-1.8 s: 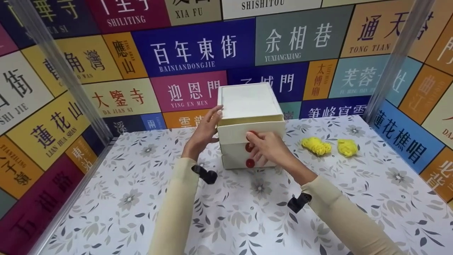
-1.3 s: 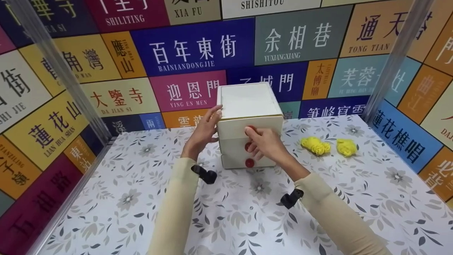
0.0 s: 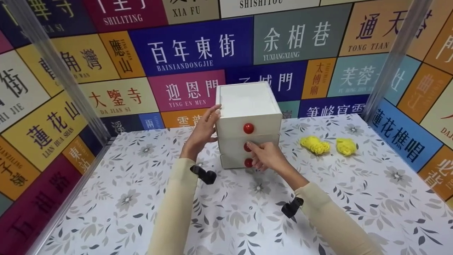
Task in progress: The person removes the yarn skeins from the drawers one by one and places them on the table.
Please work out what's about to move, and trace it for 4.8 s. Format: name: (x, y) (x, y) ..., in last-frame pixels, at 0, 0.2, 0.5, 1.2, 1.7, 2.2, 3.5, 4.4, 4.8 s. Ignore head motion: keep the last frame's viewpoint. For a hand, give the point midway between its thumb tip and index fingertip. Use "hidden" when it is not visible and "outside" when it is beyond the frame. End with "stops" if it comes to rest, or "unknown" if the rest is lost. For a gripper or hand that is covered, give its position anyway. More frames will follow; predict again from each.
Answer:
white middle drawer with red knob: (248, 146) (248, 146) (249, 146) (249, 147) (249, 150) (251, 156) (254, 174) (254, 184) (255, 186)
right hand: (254, 147) (252, 148) (251, 146) (250, 146) (250, 151) (251, 158) (254, 181) (256, 191) (256, 194)

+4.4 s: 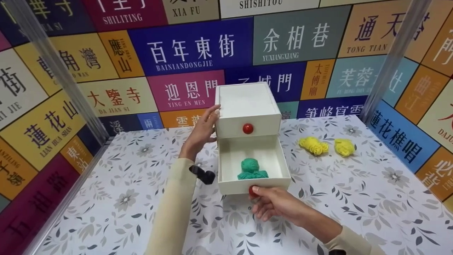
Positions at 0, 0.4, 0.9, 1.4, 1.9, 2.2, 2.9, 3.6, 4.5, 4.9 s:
small round green yarn ball: (250, 166) (250, 166) (250, 166) (250, 166) (250, 166) (250, 166) (250, 168) (250, 166) (256, 162) (266, 159)
right hand: (255, 191) (255, 194) (257, 200) (256, 183) (254, 160) (251, 159) (249, 162) (249, 161) (256, 157) (267, 154)

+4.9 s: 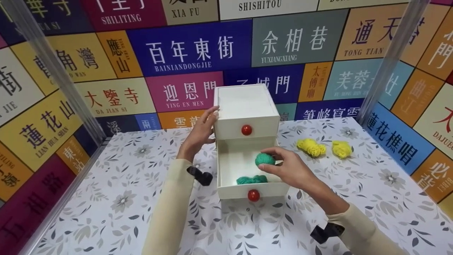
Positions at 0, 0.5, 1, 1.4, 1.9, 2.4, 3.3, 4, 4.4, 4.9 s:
small round green yarn ball: (265, 161) (282, 154) (301, 153) (311, 155) (316, 158) (316, 161) (313, 163) stops
right hand: (265, 156) (282, 148) (301, 147) (311, 149) (317, 152) (319, 154) (317, 147) (297, 143) (287, 145) (272, 147)

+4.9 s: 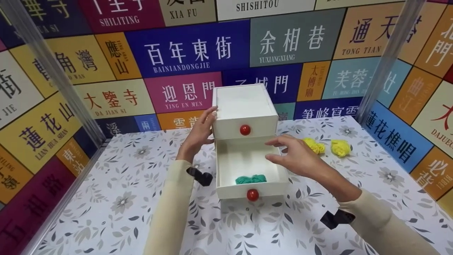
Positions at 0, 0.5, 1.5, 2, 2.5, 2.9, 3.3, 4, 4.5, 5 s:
oblong green yarn skein: (251, 179) (251, 179) (251, 179) (251, 179) (251, 179) (247, 179) (249, 178) (258, 166) (275, 154) (299, 154)
right hand: (271, 147) (256, 160) (248, 183) (248, 182) (245, 176) (251, 177) (255, 177) (259, 160) (280, 147) (300, 145)

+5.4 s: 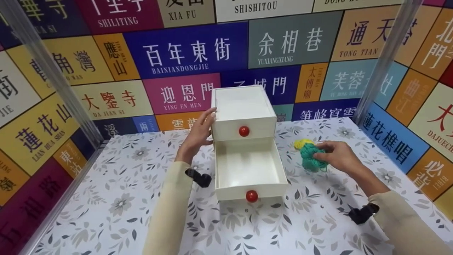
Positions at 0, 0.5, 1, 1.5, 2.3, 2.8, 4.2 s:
oblong green yarn skein: (314, 157) (328, 159) (335, 158) (338, 161) stops
right hand: (316, 148) (333, 152) (341, 151) (344, 154) (334, 144) (318, 143) (277, 185)

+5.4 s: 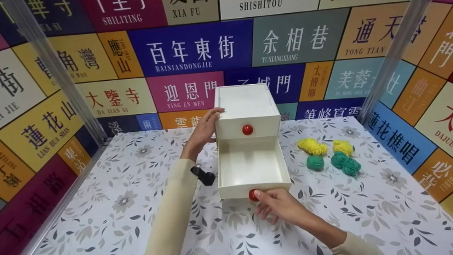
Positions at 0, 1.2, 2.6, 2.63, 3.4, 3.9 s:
white middle drawer with red knob: (254, 189) (254, 182) (252, 169) (252, 168) (250, 159) (248, 155)
right hand: (259, 195) (257, 188) (254, 174) (254, 173) (253, 163) (251, 157)

